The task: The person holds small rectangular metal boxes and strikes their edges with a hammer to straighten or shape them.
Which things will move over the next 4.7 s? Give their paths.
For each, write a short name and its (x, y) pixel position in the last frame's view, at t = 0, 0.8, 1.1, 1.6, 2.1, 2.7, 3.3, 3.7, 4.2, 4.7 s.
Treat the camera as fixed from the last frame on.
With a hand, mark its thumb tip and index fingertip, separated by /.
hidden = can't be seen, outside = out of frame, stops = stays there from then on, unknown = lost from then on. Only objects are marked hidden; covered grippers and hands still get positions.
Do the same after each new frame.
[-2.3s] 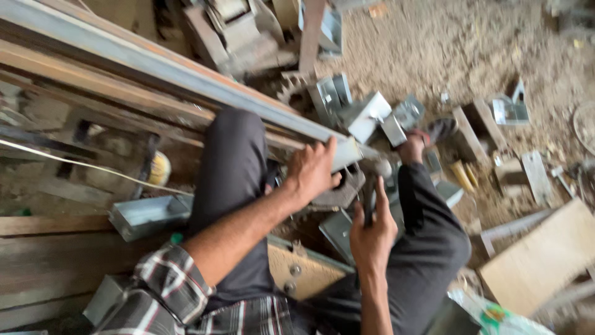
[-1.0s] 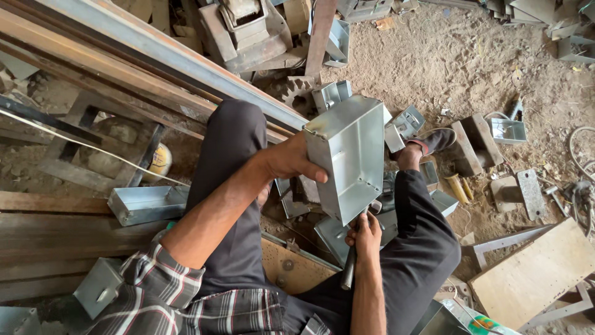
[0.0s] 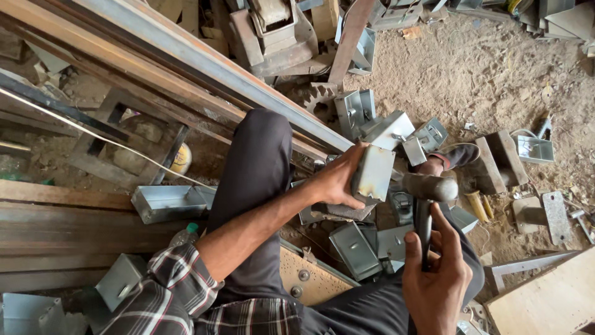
small rectangular metal box: (370, 175) (367, 171) (370, 172) (368, 171) (369, 171) (343, 187) (351, 174) (351, 172) stops
hammer: (424, 219) (427, 198) (442, 201) (416, 184) (412, 210) (397, 208) (400, 199) (453, 193) (433, 177) (422, 177)
left hand: (363, 213)/(374, 145) (360, 208)/(366, 141) (362, 207)/(364, 134) (360, 207)/(367, 140) (364, 210)/(368, 141) (362, 204)/(360, 145) (367, 167)/(348, 171) (363, 161)/(354, 161) stops
right hand: (412, 233)/(439, 205) (416, 218)/(440, 187) (428, 215)/(458, 187) (413, 192)/(434, 162) (422, 220)/(423, 198) (400, 207)/(404, 192) (397, 203)/(404, 195) (433, 196)/(448, 197) (425, 185)/(439, 176) (415, 187)/(427, 178)

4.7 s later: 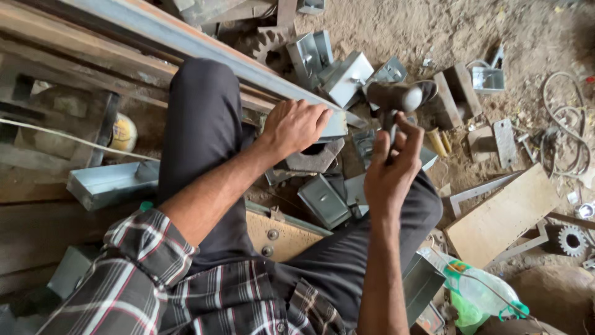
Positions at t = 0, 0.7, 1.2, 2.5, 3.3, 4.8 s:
small rectangular metal box: (318, 125) (318, 128) (318, 112) (320, 128) stops
hammer: (390, 123) (369, 148) (360, 173) (353, 193) stops
left hand: (329, 112)/(321, 113) (333, 114)/(324, 116) (330, 101)/(312, 105) (340, 120)/(321, 117) stops
right hand: (385, 134)/(395, 124) (368, 144)/(373, 138) (368, 160)/(362, 160) (363, 175)/(355, 182) stops

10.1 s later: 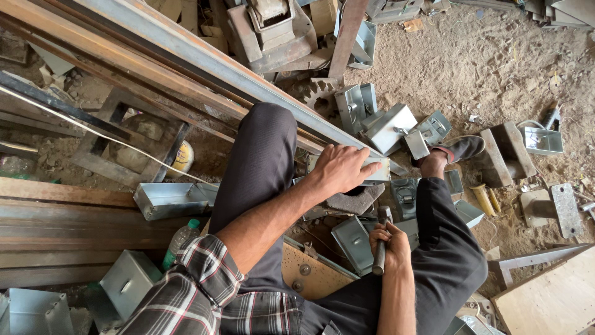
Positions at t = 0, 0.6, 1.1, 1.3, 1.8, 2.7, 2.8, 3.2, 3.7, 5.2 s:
hammer: (381, 237) (382, 238) (382, 238) (381, 238) (381, 239) (380, 236) (379, 235) (402, 215) (388, 186) (389, 217)
left hand: (378, 165)/(357, 164) (379, 165)/(358, 164) (379, 166)/(357, 164) (379, 166)/(357, 164) (380, 168)/(358, 162) (379, 175)/(360, 155) (373, 189)/(355, 159) (344, 166)/(348, 153) (341, 166)/(345, 159) (343, 167)/(347, 149)
right hand: (389, 221)/(383, 225) (390, 221)/(384, 225) (389, 220)/(383, 225) (389, 221)/(383, 226) (389, 221)/(383, 225) (389, 220)/(382, 225) (389, 220)/(383, 224) (396, 215)/(408, 207) (377, 197)/(397, 177) (377, 221)/(396, 210)

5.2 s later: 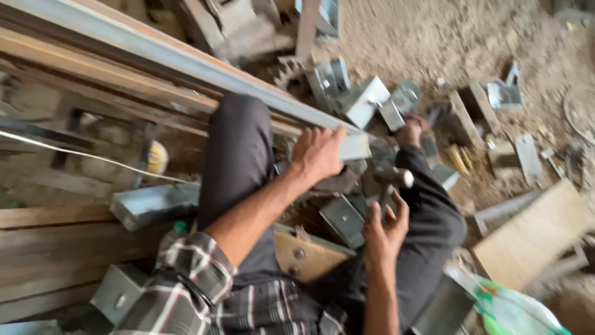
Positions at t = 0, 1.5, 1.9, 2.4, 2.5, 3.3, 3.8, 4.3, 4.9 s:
small rectangular metal box: (342, 148) (362, 145) (362, 145) (360, 145) (358, 146) (363, 145) (355, 144) (357, 147) (352, 144)
hammer: (385, 199) (372, 223) (373, 225) (372, 226) (371, 227) (376, 224) (416, 178) (409, 158) (410, 182)
left hand: (334, 154)/(335, 136) (372, 180)/(357, 109) (370, 182)/(366, 112) (362, 183)/(366, 109) (362, 183)/(367, 108) (365, 183)/(367, 107) (355, 178)/(362, 108) (356, 181)/(362, 110) (356, 176)/(343, 107)
right hand: (373, 205)/(391, 191) (381, 207)/(371, 212) (381, 206)/(373, 207) (380, 208)/(372, 209) (381, 208)/(373, 210) (385, 210)/(378, 208) (405, 192)/(424, 166) (399, 172)/(414, 147) (402, 191)/(421, 171)

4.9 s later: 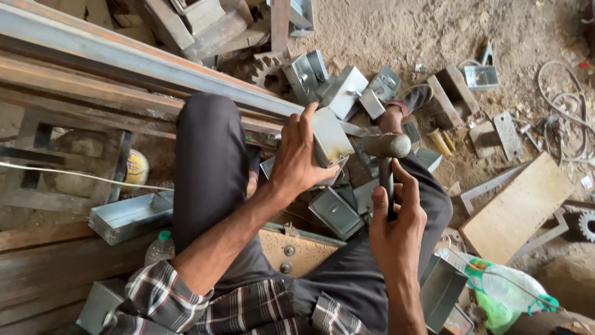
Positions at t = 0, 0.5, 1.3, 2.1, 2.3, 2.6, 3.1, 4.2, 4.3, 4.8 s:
small rectangular metal box: (326, 140) (321, 137) (326, 126) (324, 141) (325, 135) (336, 151) (315, 139) (329, 153) stops
hammer: (387, 173) (365, 174) (357, 209) (358, 226) (359, 218) (360, 214) (358, 206) (353, 222) (353, 221) (361, 223)
left hand: (335, 171)/(312, 104) (334, 165)/(305, 104) (342, 163)/(305, 98) (280, 121)/(338, 119) (288, 111)/(349, 115) (337, 153)/(317, 122) (317, 131)/(317, 126) (328, 173)/(319, 140) (326, 173)/(318, 138) (330, 174)/(323, 134)
right hand: (380, 184)/(396, 161) (366, 191)/(383, 172) (357, 190)/(356, 198) (361, 195)/(355, 201) (362, 193)/(357, 196) (365, 190)/(358, 204) (364, 186)/(356, 198) (361, 200)/(356, 205) (360, 200)/(355, 205) (368, 202)/(360, 204)

